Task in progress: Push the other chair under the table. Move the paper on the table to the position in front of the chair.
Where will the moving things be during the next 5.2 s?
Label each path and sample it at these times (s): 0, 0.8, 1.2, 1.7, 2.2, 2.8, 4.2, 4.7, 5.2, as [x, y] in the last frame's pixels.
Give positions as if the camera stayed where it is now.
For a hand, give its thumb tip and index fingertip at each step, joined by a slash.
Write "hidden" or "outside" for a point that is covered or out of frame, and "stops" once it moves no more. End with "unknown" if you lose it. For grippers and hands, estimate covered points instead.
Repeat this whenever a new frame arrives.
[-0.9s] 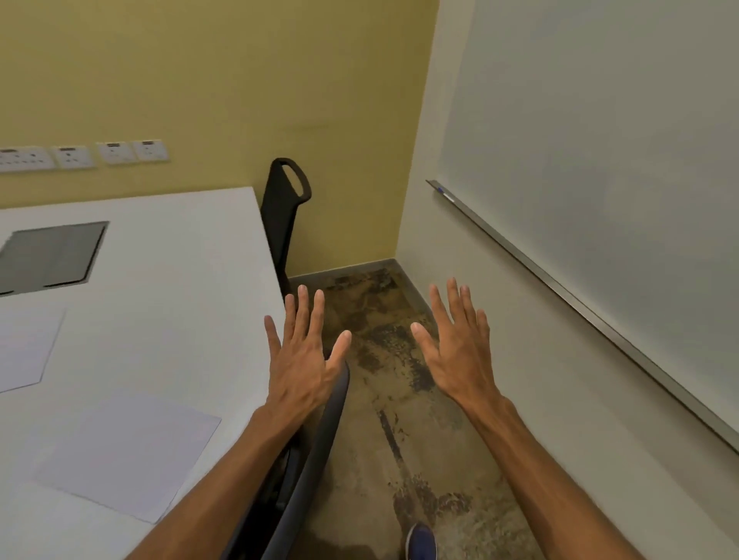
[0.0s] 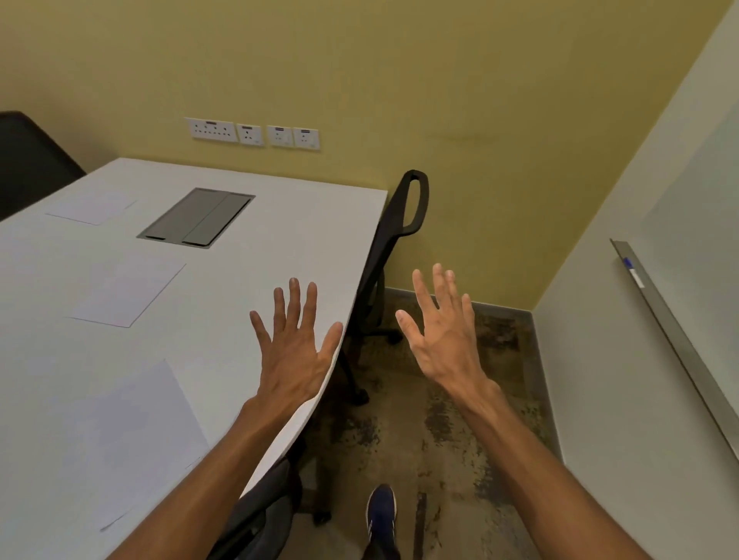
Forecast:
white sheet of paper: [129, 291] [129, 291] [129, 291] [129, 291] [129, 291] [135, 288] [165, 247] [209, 235] [275, 230]
left hand: [337, 326]/[308, 283] [289, 231]/[255, 213] [266, 216]/[227, 206] [208, 218]/[168, 210] [140, 269]/[107, 280] [157, 304]/[130, 307] [162, 257]/[164, 268] [205, 248]/[198, 241] [267, 240]/[260, 233]
right hand: [403, 310]/[422, 270] [320, 214]/[320, 184] [293, 186]/[283, 164] [229, 189]/[217, 175] [176, 232]/[178, 227] [173, 264]/[181, 259] [208, 251]/[205, 245] [244, 236]/[246, 236] [306, 212]/[306, 212]

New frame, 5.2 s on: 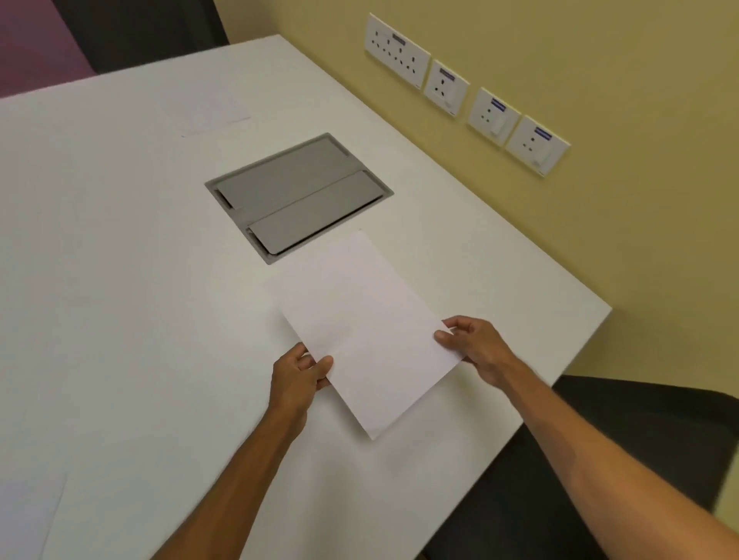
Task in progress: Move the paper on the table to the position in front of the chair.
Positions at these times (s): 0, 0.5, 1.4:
white sheet of paper: [364, 328] [431, 348] [427, 353]
left hand: [330, 359]/[326, 342] [403, 371]/[376, 346] [401, 381]/[372, 350]
right hand: [435, 336]/[437, 330] [491, 354]/[494, 348] [489, 361]/[500, 357]

